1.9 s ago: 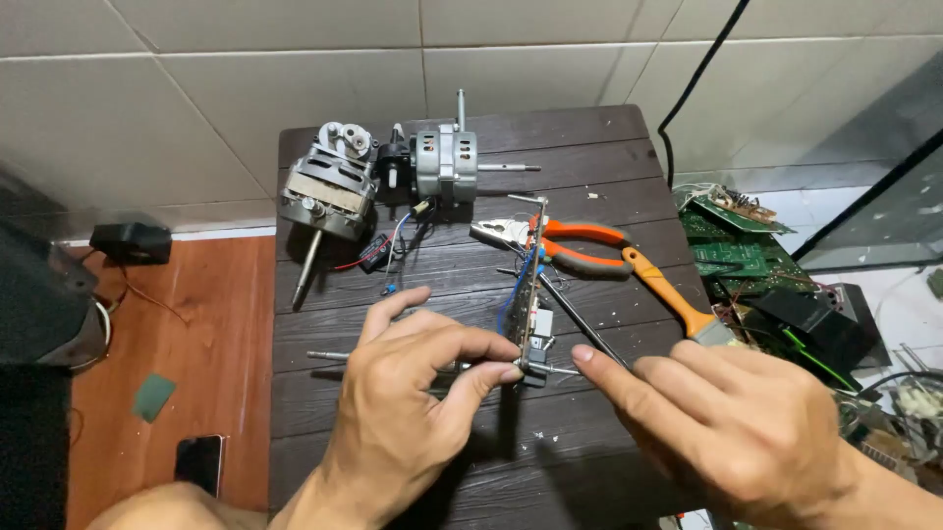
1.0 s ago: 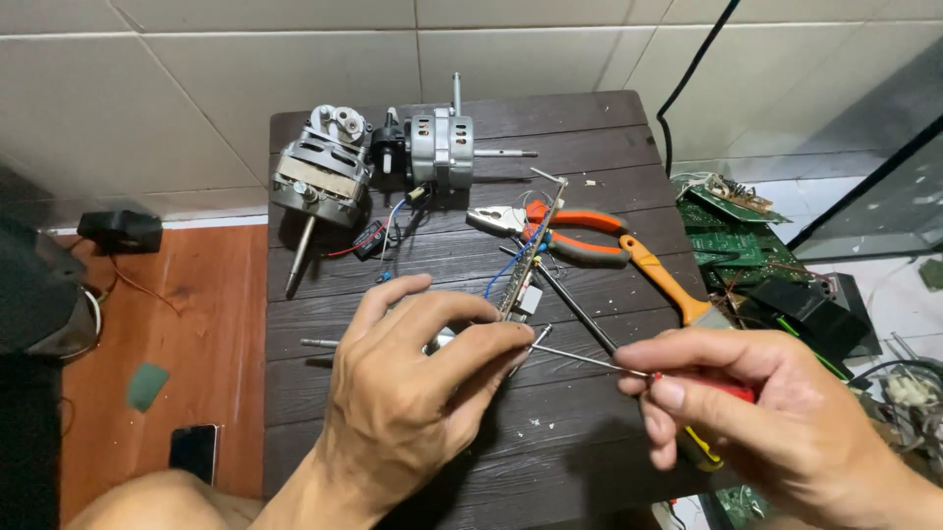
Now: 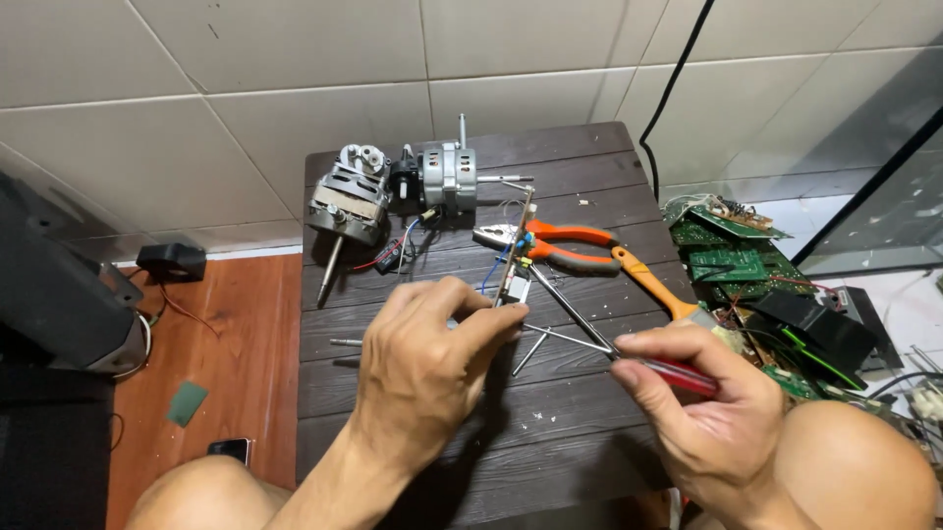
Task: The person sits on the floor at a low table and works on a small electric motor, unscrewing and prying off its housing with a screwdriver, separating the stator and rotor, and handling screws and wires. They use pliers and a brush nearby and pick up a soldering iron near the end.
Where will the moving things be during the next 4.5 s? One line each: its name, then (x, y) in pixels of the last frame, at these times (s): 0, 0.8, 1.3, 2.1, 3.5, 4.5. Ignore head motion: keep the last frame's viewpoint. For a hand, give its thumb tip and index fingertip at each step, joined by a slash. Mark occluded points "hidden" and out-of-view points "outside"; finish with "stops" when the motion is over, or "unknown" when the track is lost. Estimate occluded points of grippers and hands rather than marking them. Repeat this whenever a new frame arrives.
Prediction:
red-handled screwdriver: (626, 358) (622, 356) (618, 347) (616, 388) (604, 352) (581, 373)
left hand: (514, 328)/(518, 311) (511, 337)/(514, 311) (508, 338)/(509, 308) (511, 316)/(511, 314) (501, 329)/(483, 299) (488, 327)/(471, 286)
right hand: (620, 375)/(629, 350) (613, 372)/(615, 331) (611, 364)/(621, 345) (604, 395)/(606, 381) (627, 363)/(601, 345) (587, 357)/(526, 349)

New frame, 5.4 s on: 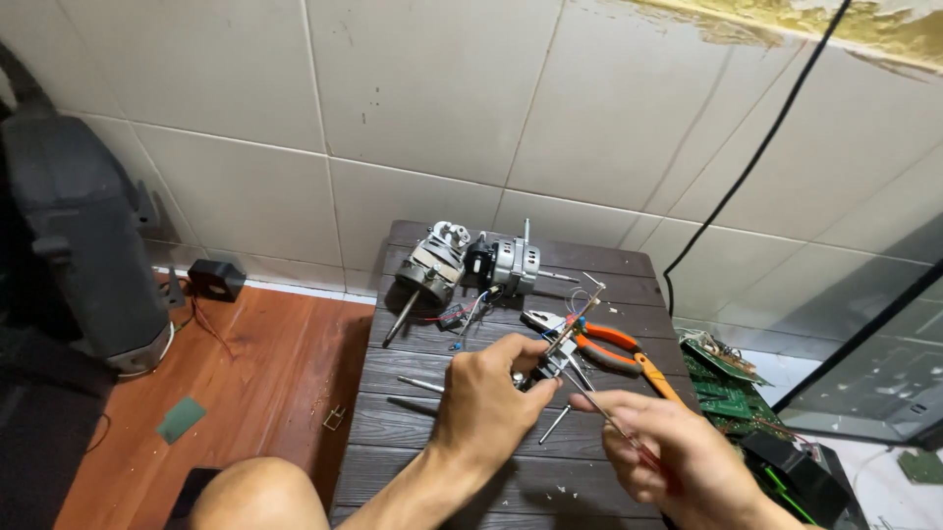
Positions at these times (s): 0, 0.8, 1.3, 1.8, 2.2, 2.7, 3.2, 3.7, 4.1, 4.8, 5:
red-handled screwdriver: (617, 427) (618, 438) (617, 443) (625, 453) (574, 387) (581, 387) (583, 397) (625, 406) (639, 420) (667, 421) (678, 422)
left hand: (549, 384)/(543, 348) (553, 391)/(548, 356) (551, 393)/(544, 357) (553, 394)/(547, 357) (548, 390)/(540, 355) (553, 391)/(543, 355) (558, 395)/(545, 362) (560, 390)/(541, 358) (560, 392)/(542, 358) (551, 383)/(558, 370) (554, 384)/(561, 375)
right hand: (614, 419)/(577, 400) (619, 417)/(582, 409) (613, 417)/(574, 397) (611, 421)/(581, 408) (609, 430)/(587, 387) (617, 411)/(592, 370) (606, 417)/(581, 419) (649, 432)/(617, 399) (657, 411)/(639, 437) (691, 414)/(678, 436) (689, 438)/(692, 427)

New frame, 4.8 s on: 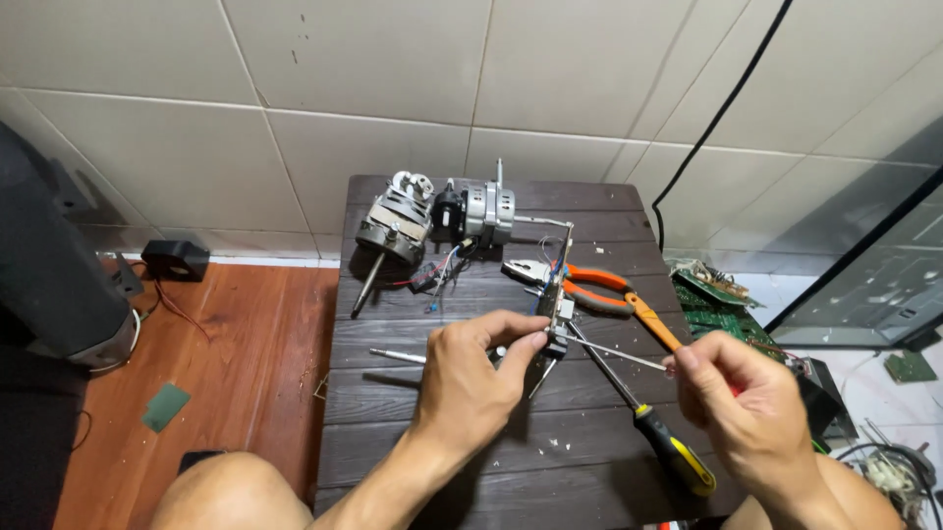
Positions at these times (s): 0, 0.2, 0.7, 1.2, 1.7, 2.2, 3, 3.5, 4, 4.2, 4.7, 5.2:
yellow circuit board: (557, 291) (559, 292) (566, 301) (570, 301) (570, 303) (569, 299) (590, 286) (587, 285) (596, 289) (605, 291) (605, 298) (592, 294)
red-handled screwdriver: (663, 367) (676, 366) (678, 385) (684, 377) (676, 382) (673, 384) (596, 420) (607, 431) stops
left hand: (536, 340)/(543, 324) (539, 340)/(547, 330) (545, 343)/(552, 334) (549, 346)/(555, 337) (548, 345)/(554, 337) (549, 341)/(549, 330) (581, 353)/(583, 334) (586, 353)/(600, 331) (590, 339)/(608, 314) (592, 342)/(609, 314) (584, 344)/(603, 311) (550, 315)/(560, 310)
right hand: (688, 357)/(675, 381) (687, 381)/(690, 370) (684, 403)/(692, 383) (684, 408)/(699, 367) (675, 409)/(688, 367) (693, 391)/(668, 372) (618, 437)/(610, 427) (609, 346)/(616, 364) (605, 359)/(617, 368) (610, 360)/(619, 369) (615, 365)/(616, 371) (587, 358)/(601, 356)

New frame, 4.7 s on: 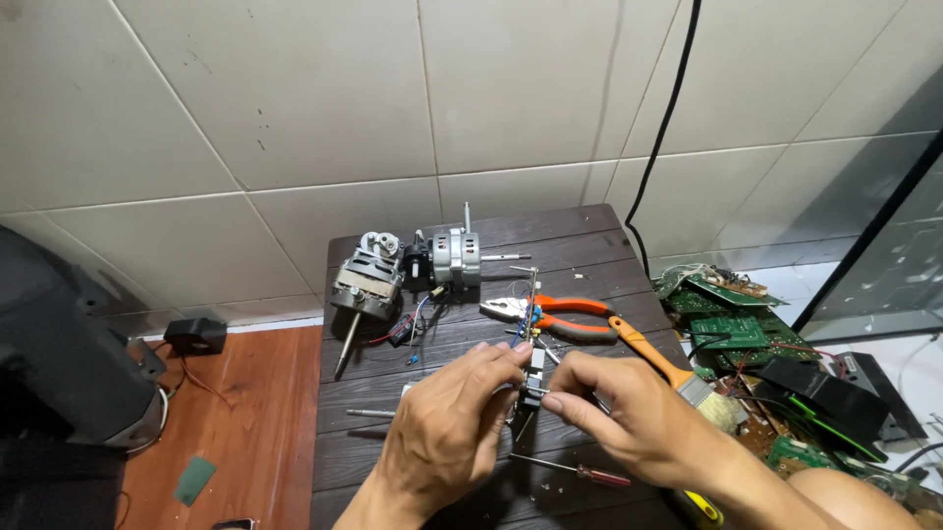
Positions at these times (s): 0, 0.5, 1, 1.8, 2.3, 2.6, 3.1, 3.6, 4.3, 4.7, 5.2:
yellow circuit board: (532, 339) (526, 333) (557, 347) (567, 351) (552, 348) (528, 347) (506, 337) (507, 306) (506, 279) (501, 282) (498, 282)
red-handled screwdriver: (579, 471) (579, 471) (579, 471) (579, 471) (567, 468) (665, 427) (602, 268) (609, 260) (603, 266) (598, 267) (594, 267)
left hand: (511, 390)/(518, 357) (483, 362)/(497, 353) (477, 382)/(468, 375) (587, 429)/(580, 366) (553, 424)/(558, 390) (531, 345)/(513, 313) (517, 327)/(489, 297) (517, 296)/(507, 257) (520, 289)/(503, 227) (520, 291)/(500, 229) (514, 297)/(492, 230)
right hand: (555, 404)/(558, 409) (527, 400)/(542, 395) (586, 358)/(590, 372) (586, 422)/(582, 409) (589, 482)/(595, 466) (638, 430)/(627, 417) (618, 284)/(593, 276) (615, 276)/(603, 258) (610, 275)/(606, 259) (608, 277)/(602, 261) (603, 281)/(596, 269)

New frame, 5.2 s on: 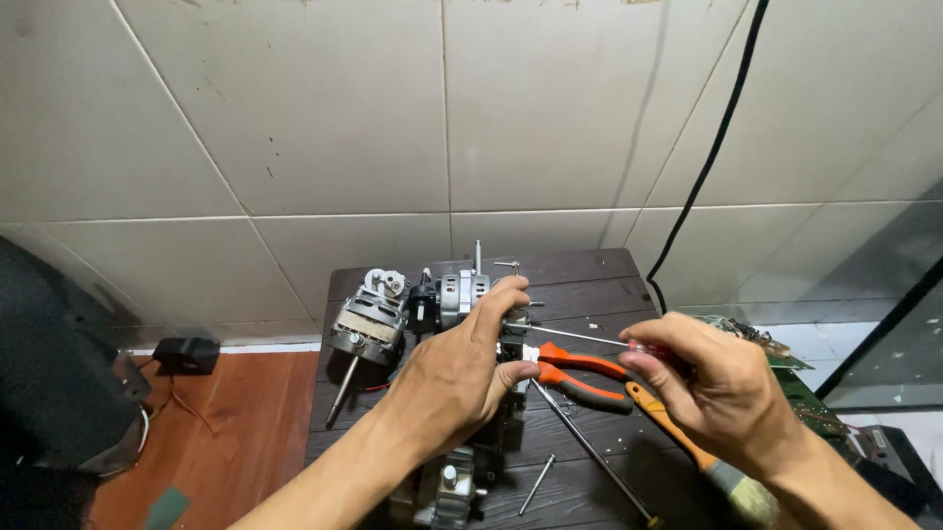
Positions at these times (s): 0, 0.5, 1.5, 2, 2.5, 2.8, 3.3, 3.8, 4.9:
yellow circuit board: (514, 353) (510, 348) (505, 349) (505, 351) (508, 354) (504, 350) (510, 355) (511, 355) (495, 349)
red-handled screwdriver: (623, 343) (630, 335) (623, 343) (625, 348) (631, 344) (619, 354) (621, 354) (626, 364) (624, 365)
right hand: (633, 362)/(626, 347) (655, 324)/(653, 361) (654, 338)/(628, 347) (645, 352)/(632, 337) (637, 360)/(623, 325) (628, 363)/(622, 346) (647, 354)/(623, 360) (655, 334)/(614, 361) (650, 345)/(620, 339)

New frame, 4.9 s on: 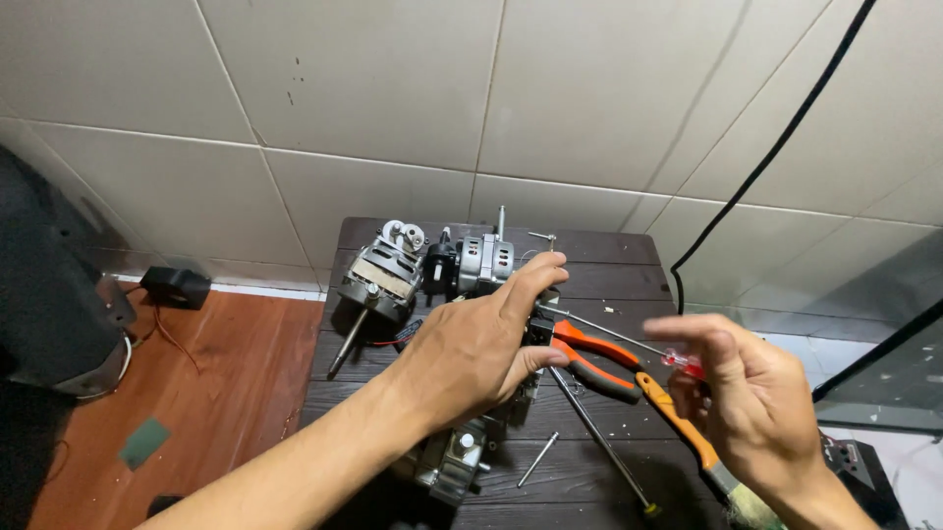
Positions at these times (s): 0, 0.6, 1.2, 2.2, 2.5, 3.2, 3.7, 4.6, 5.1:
yellow circuit board: (541, 324) (574, 345) (567, 350) (638, 259) (616, 277) (615, 288) stops
red-handled screwdriver: (666, 356) (642, 376) (652, 380) (664, 314) (633, 323) (611, 471) (603, 462) (567, 460) (568, 461)
left hand: (561, 360)/(550, 269) (586, 393)/(593, 304) (579, 425)/(579, 326) (588, 422)/(597, 341) (518, 502)/(518, 402) (436, 505)/(467, 440) outside/(469, 420) outside/(448, 416) outside/(444, 387)
right hand: (695, 339)/(659, 328) (633, 391)/(623, 363) (623, 387)/(607, 384) (658, 322)/(653, 279) (621, 326)/(616, 290) (629, 485)/(599, 469) (613, 467)/(604, 455) (525, 479)/(525, 471) (526, 472)/(523, 463)

